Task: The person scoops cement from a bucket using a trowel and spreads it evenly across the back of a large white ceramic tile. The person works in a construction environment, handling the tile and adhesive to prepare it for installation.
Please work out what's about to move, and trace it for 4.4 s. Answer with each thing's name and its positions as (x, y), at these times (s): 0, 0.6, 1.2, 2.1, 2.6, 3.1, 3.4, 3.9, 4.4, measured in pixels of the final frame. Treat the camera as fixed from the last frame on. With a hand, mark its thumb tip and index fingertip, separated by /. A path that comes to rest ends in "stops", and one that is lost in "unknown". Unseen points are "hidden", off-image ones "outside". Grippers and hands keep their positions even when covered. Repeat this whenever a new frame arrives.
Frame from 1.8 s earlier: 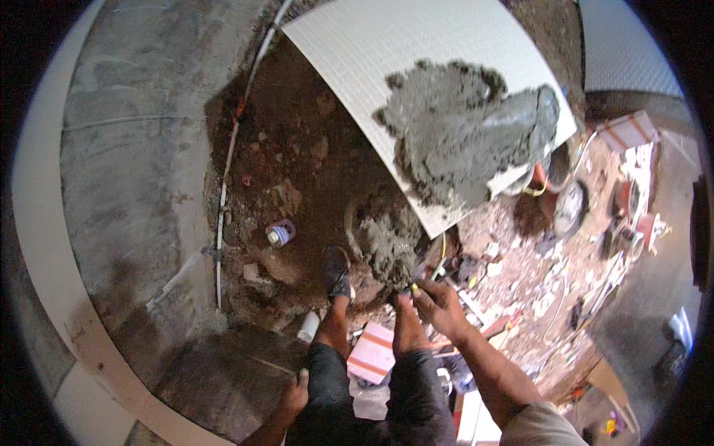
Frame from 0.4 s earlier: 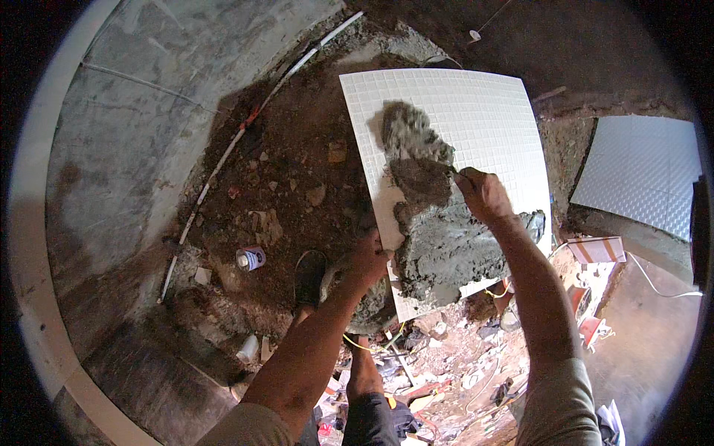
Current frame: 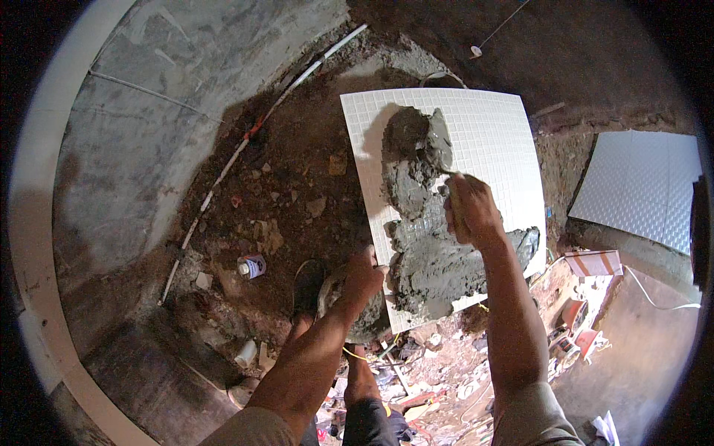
pointed metal trowel: (440, 151) (422, 137) (421, 137) (421, 164) (428, 205) (443, 229) (423, 175) (426, 279) (493, 232)
left hand: (385, 268)/(381, 254) (396, 269)/(385, 255) (392, 271)/(385, 253) (392, 271)/(386, 254) (390, 269)/(388, 251) (375, 277)/(374, 266) (321, 374)/(317, 359) (300, 398)/(294, 386) (293, 391)/(288, 383)
right hand: (451, 180)/(447, 199) (430, 157)/(426, 173) (427, 159)/(427, 173) (437, 182)/(443, 190) (455, 209)/(456, 217) (459, 243)/(464, 248) (444, 203)/(444, 220) (452, 291)/(452, 287) (493, 258)/(495, 258)

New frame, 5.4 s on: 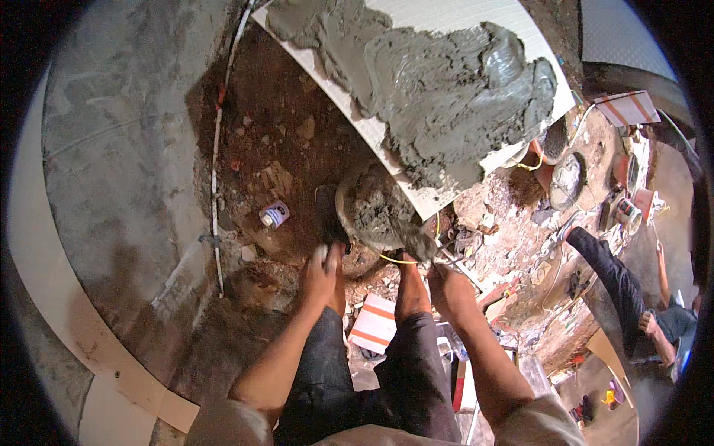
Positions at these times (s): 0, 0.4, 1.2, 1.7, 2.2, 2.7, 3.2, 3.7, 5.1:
pointed metal trowel: (415, 242) (398, 236) (390, 221) (402, 223) (375, 222) (375, 239) (406, 110) (403, 5) outside
left hand: (332, 261)/(322, 248) (345, 205)/(339, 198) (343, 212)/(339, 207) (344, 215)/(340, 208) (344, 215)/(338, 209) (296, 299)/(296, 293) (337, 335)/(320, 319) (341, 294)/(333, 278) (375, 151)/(371, 141)
right hand: (432, 274)/(437, 272) (397, 243)/(402, 244) (396, 225)/(396, 221) (411, 229)/(416, 223) (381, 236)/(385, 233) (390, 264)/(391, 255) (431, 170)/(430, 161) (430, 45)/(436, 34) (436, 38)/(445, 40)

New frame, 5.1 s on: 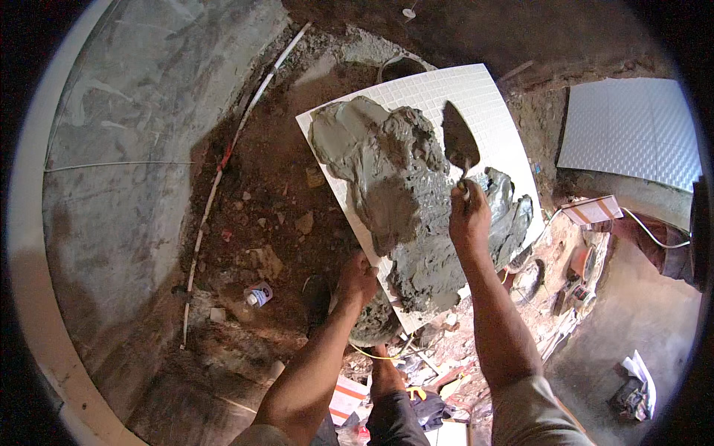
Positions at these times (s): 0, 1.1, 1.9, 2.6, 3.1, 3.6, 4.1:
pointed metal trowel: (461, 145) (438, 116) (385, 191) (435, 302) (431, 326) (435, 320) (437, 332)
right hand: (452, 191)/(458, 190) (453, 136)/(452, 153) (414, 197)/(419, 199) (457, 312)/(457, 314) (452, 350)/(450, 341) (461, 329)/(462, 329) (453, 357)/(454, 347)

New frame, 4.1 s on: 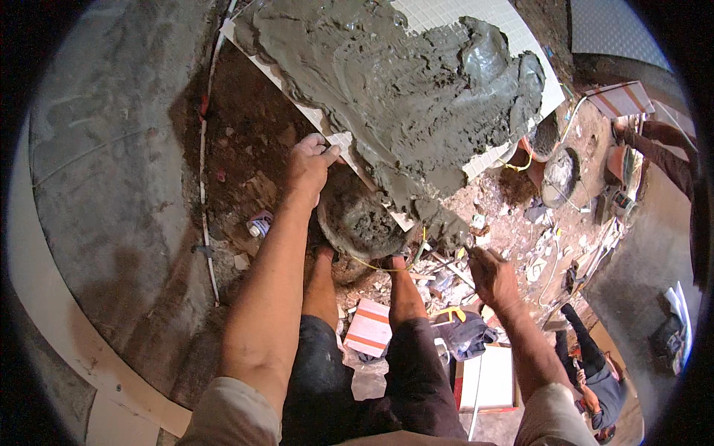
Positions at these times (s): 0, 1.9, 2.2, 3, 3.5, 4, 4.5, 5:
pointed metal trowel: (446, 229) (383, 238) (394, 221) (355, 241) (362, 249) (450, 20) outside (371, 235)
left hand: (340, 148)/(336, 144) (333, 209)/(321, 199) (329, 214)/(322, 201) (329, 217)/(324, 209) (291, 216)/(297, 220) (331, 349)/(321, 335) (327, 342)/(317, 332) (320, 353)/(310, 342)
right hand: (472, 262)/(472, 248) (390, 254)/(392, 253) (394, 231)/(397, 227) (360, 252)/(359, 259) (384, 286)/(380, 291) (455, 79)/(461, 75) (455, 42)/(466, 37) (394, 275)/(396, 257)

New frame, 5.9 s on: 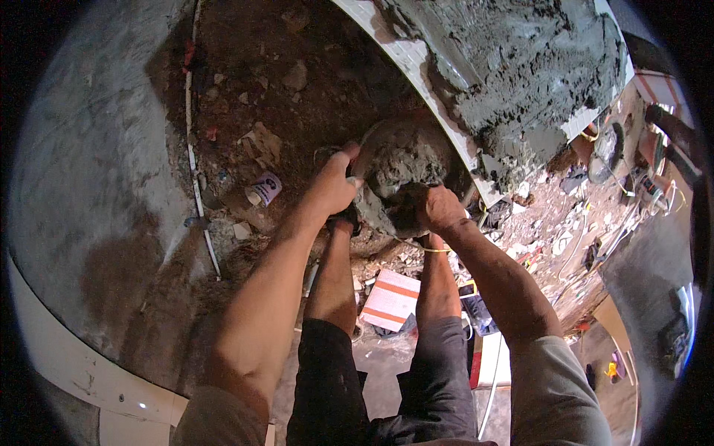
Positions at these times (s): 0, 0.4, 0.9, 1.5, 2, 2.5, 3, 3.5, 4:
pointed metal trowel: (408, 195) (396, 209) (428, 250) hidden hidden outside hidden hidden hidden
left hand: (358, 181)/(352, 149) (354, 202)/(342, 171) (307, 227)/(301, 209) (364, 292)/(343, 274) (353, 68)/(335, 65) (352, 72)/(337, 62) (354, 66)/(348, 58) (363, 66)/(360, 57) (354, 74)/(345, 61)
right hand: (422, 203)/(425, 198) (412, 225)/(416, 233) (465, 281)/(460, 290) unknown

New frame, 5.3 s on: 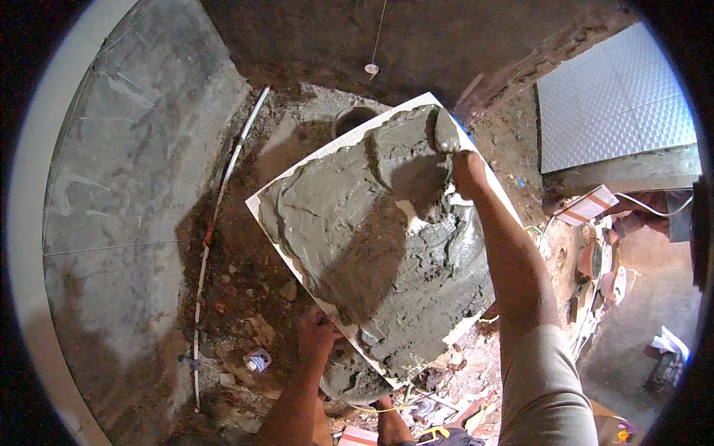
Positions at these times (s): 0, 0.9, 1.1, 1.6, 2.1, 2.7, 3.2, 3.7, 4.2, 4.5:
pointed metal trowel: (446, 136) (455, 145) (467, 162) (448, 124) (448, 201) (471, 211) (510, 246) (470, 248) (505, 235) (514, 256)
right hand: (456, 166)/(458, 169) (463, 166)/(467, 171) (467, 181)/(471, 190) (446, 132)/(444, 146) (460, 225)/(463, 223) (474, 232)/(470, 244) (513, 274)/(514, 276) (484, 270)/(480, 276) (511, 255)/(510, 259) (517, 278)/(515, 282)

